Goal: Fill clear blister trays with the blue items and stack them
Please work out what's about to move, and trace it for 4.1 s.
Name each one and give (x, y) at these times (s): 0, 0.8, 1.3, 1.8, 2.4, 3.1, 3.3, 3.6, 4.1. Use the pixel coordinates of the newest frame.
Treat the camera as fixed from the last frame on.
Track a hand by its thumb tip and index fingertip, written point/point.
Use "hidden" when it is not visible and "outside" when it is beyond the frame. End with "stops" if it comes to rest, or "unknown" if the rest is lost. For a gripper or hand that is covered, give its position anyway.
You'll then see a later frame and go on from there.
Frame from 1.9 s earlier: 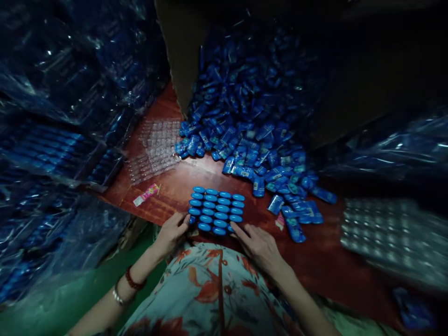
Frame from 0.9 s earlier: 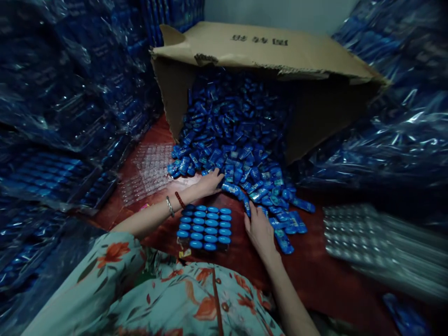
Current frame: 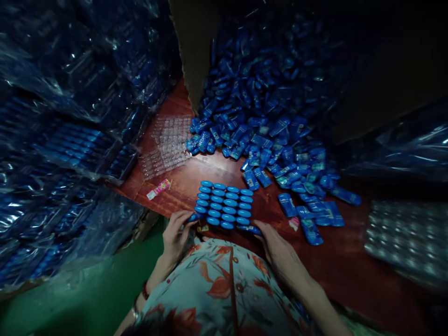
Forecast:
clear blister tray filled with blue items: (224, 206) (222, 206) (226, 204) (178, 198) (174, 200) (139, 177) (137, 173) stops
clear blister tray: (162, 161) (162, 161) (162, 161) (162, 161) (167, 160) (190, 175) (201, 186) (205, 191) (205, 191)
small blue container: (194, 217) (198, 217) (203, 215) hidden hidden hidden hidden hidden hidden
left hand: (192, 222)/(194, 214) (192, 224)/(204, 217) (201, 202)/(198, 189) (167, 214)/(151, 207) (172, 218)/(167, 207) (147, 188)/(134, 180) (148, 185)/(128, 178) (175, 127)/(159, 119) (165, 119)/(155, 118)
right hand: (260, 238)/(251, 222) (245, 235)/(232, 225) (249, 217)/(256, 201) (193, 166)/(190, 166) (167, 167)/(165, 149) (209, 171)/(205, 168) (219, 182)/(214, 176) (219, 176)/(212, 163) (204, 139)/(197, 132)

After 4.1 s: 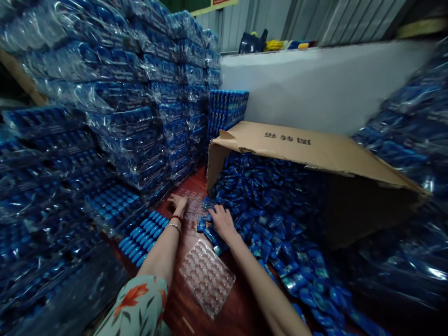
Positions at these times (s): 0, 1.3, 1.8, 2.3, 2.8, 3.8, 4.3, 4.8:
clear blister tray: (207, 277) (210, 272) (229, 292) (233, 306) stops
spare clear blister trays: (192, 207) (257, 194) stops
small blue container: hidden hidden (213, 235) (220, 235) (220, 265) (225, 282) stops
small blue container: hidden hidden (230, 252) (252, 279) (241, 278) (242, 280) (242, 290) (242, 290)
small blue container: hidden hidden hidden hidden hidden (260, 282) (258, 281) (260, 324)
left hand: (186, 194)/(179, 192) (207, 299)/(213, 281) (212, 278)/(220, 273) (218, 239)/(220, 234) (220, 258)/(222, 254) (216, 294)/(227, 292) (221, 242)/(219, 234) (213, 240)/(215, 232)
right hand: (214, 218)/(209, 210) (257, 282)/(248, 272) (238, 259)/(233, 250) (258, 293)/(256, 282) (246, 288)/(240, 286) (240, 299)/(229, 282) (262, 291)/(264, 279) (270, 335)/(268, 315)

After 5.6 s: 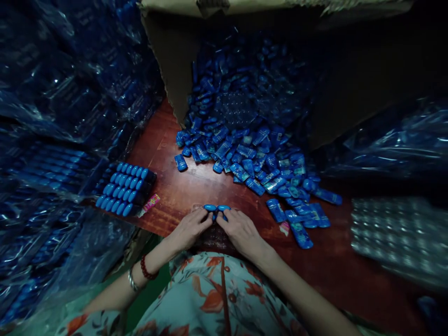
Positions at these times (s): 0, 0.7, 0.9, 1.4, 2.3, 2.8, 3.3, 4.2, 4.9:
small blue container: (181, 163) (178, 162) (184, 179) (199, 221) (210, 216) stops
small blue container: hidden (244, 204) (261, 211) (224, 226) (225, 216) stops
small blue container: hidden hidden hidden hidden hidden (208, 173) (205, 229) (211, 219) (211, 222)
small blue container: hidden hidden hidden hidden hidden (248, 186) (226, 232) (223, 221) (225, 224)
left hand: (207, 221)/(216, 217) (187, 166)/(184, 158) (183, 186)/(186, 175) (193, 226)/(198, 217) (207, 201)/(214, 193) (207, 180)/(210, 170) (194, 237)/(199, 226) (210, 229)/(217, 224) (215, 176)/(217, 164)
right hand: (227, 220)/(218, 215) (253, 203)/(246, 200) (255, 216)/(254, 206) (238, 233)/(224, 225) (244, 212)/(238, 200) (246, 193)/(245, 182) (236, 242)/(223, 234) (224, 228)/(214, 222) (231, 185)/(232, 174)

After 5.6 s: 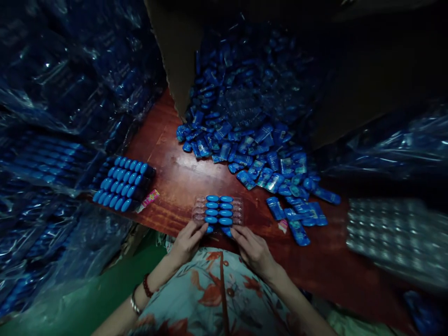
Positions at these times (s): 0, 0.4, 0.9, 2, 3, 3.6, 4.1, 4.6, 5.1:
small blue container: (213, 199) (213, 199) (225, 197) (216, 194) stops
small blue container: (226, 200) (226, 200) (235, 202) (231, 197) stops
small blue container: (212, 205) (212, 205) (222, 203) (215, 201) stops
small blue container: (211, 213) (211, 213) (221, 210) (216, 208) stops
small blue container: (209, 230) (212, 226) (216, 224) (212, 223) stops
small blue container: hidden hidden hidden (180, 195) (207, 229) stops
small blue container: hidden hidden hidden (275, 215) (221, 234) (225, 234) stops
small blue container: hidden hidden hidden hidden hidden hidden (235, 164) (195, 177) (191, 184)
small blue container: hidden hidden hidden hidden hidden hidden hidden (255, 173) (249, 200)
left hand: (204, 234)/(212, 225) (207, 235)/(215, 227) (205, 224)/(215, 213) (176, 197)/(176, 192) (202, 240)/(209, 235) (205, 200)/(213, 194) (231, 172)/(236, 169) (192, 170)/(197, 162) (187, 186)/(190, 183)
right hand: (240, 238)/(227, 229) (229, 235)/(219, 228) (243, 227)/(235, 215) (263, 214)/(263, 206) (224, 238)/(218, 236) (252, 212)/(240, 201) (253, 181)/(246, 175) (254, 181)/(247, 171) (253, 203)/(249, 197)

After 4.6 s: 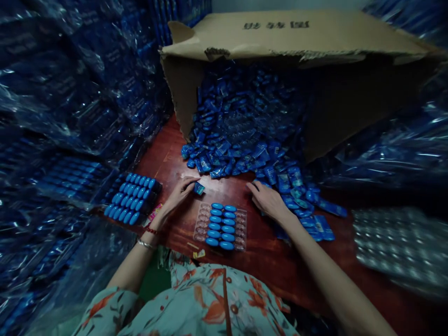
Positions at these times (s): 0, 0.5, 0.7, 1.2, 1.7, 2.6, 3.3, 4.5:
small blue container: (199, 189) (195, 194) (199, 199) (207, 201) (208, 192) (206, 188) stops
small blue container: (255, 187) (249, 211) (243, 213) (241, 211) (242, 201) stops
small blue container: hidden hidden hidden hidden hidden (197, 169) (192, 198) (204, 201)
small blue container: hidden hidden hidden hidden hidden (268, 213) (244, 208) (240, 207)
left hand: (195, 185)/(200, 177) (191, 200)/(193, 197) (194, 207)/(196, 205) (202, 208)/(209, 208) (206, 200)/(211, 201) (203, 177)/(197, 164) (189, 197)/(188, 192) (201, 205)/(206, 191)
right hand: (254, 194)/(247, 185) (254, 215)/(250, 210) (251, 219)/(242, 210) (249, 217)/(237, 211) (247, 210)/(236, 200) (263, 217)/(264, 209) (254, 214)/(238, 204) (244, 210)/(243, 191)

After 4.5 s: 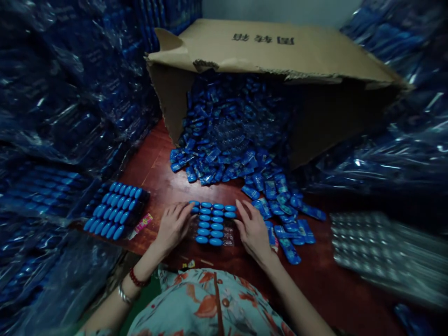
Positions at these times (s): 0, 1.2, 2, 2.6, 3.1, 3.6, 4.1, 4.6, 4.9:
small blue container: hidden (164, 209) (191, 215) stops
small blue container: hidden (242, 226) (231, 222) stops
small blue container: hidden hidden hidden hidden (209, 176) (175, 217) (189, 221) stops
small blue container: hidden (251, 192) (251, 192) (251, 191) (249, 211) (233, 230) stops
left hand: (191, 214)/(196, 200) (168, 210)/(168, 202) (189, 222)/(195, 217) (193, 191)/(197, 190) (208, 181)/(212, 171) (173, 218)/(169, 211) (184, 226)/(194, 221) (182, 217)/(189, 210) (190, 174)/(187, 167)
right hand: (234, 218)/(233, 199) (244, 229)/(242, 223) (244, 228)/(227, 217) (255, 200)/(256, 192) (252, 215)/(250, 211) (242, 238)/(236, 230) (237, 235)/(226, 236) (232, 223)/(227, 213) (212, 183)/(204, 179)

